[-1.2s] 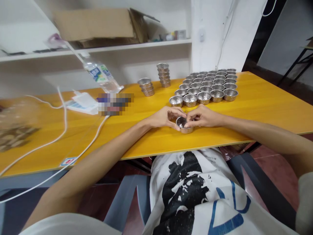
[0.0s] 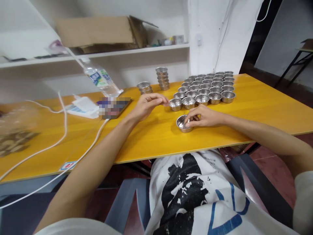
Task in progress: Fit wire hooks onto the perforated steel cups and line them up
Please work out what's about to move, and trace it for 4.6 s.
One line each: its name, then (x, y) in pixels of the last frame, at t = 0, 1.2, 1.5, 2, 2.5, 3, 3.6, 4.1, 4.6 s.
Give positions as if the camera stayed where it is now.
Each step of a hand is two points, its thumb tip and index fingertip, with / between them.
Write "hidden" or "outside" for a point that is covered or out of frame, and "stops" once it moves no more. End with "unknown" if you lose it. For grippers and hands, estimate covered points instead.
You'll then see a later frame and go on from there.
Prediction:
perforated steel cup: (184, 123) (192, 130) (207, 102) (226, 100) (227, 103) stops
perforated steel cup: (144, 86) (144, 86) (144, 86) (144, 86) (144, 86) (144, 86) (144, 89) (170, 101) (179, 124)
curved wire hook: hidden hidden hidden hidden hidden hidden hidden (191, 116) (196, 102)
left hand: (165, 101)/(167, 104) (170, 102)/(168, 111) (170, 103)/(168, 112) (172, 104)/(169, 112) (163, 95)/(162, 104) (149, 98)/(144, 89) (147, 93)/(142, 93) (167, 105)/(159, 101) (177, 133)/(185, 114)
right hand: (186, 127)/(185, 125) (186, 125)/(187, 124) (203, 99)/(204, 98) (219, 92)/(225, 93) (225, 100)/(222, 96) (197, 121)/(193, 120) (196, 115)/(192, 117) (196, 111)/(193, 112) (198, 96)/(195, 97)

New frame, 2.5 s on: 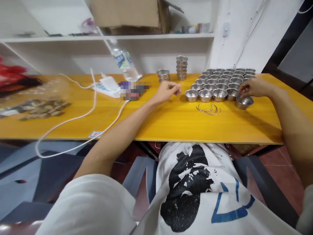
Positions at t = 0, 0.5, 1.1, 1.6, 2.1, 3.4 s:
perforated steel cup: (163, 72) (163, 72) (164, 76) (191, 89) (197, 113) (197, 114)
curved wire hook: hidden hidden hidden (207, 108) (215, 95) (212, 93)
left hand: (182, 84)/(179, 93) (165, 86)/(162, 76) (165, 80)/(161, 80) (187, 93)/(179, 89) (191, 122)/(201, 106) (196, 109)/(196, 107)
right hand: (241, 98)/(240, 94) (211, 114)/(207, 113) (211, 109)/(207, 110) (212, 104)/(209, 105) (218, 89)/(215, 90) (213, 91)/(211, 87)

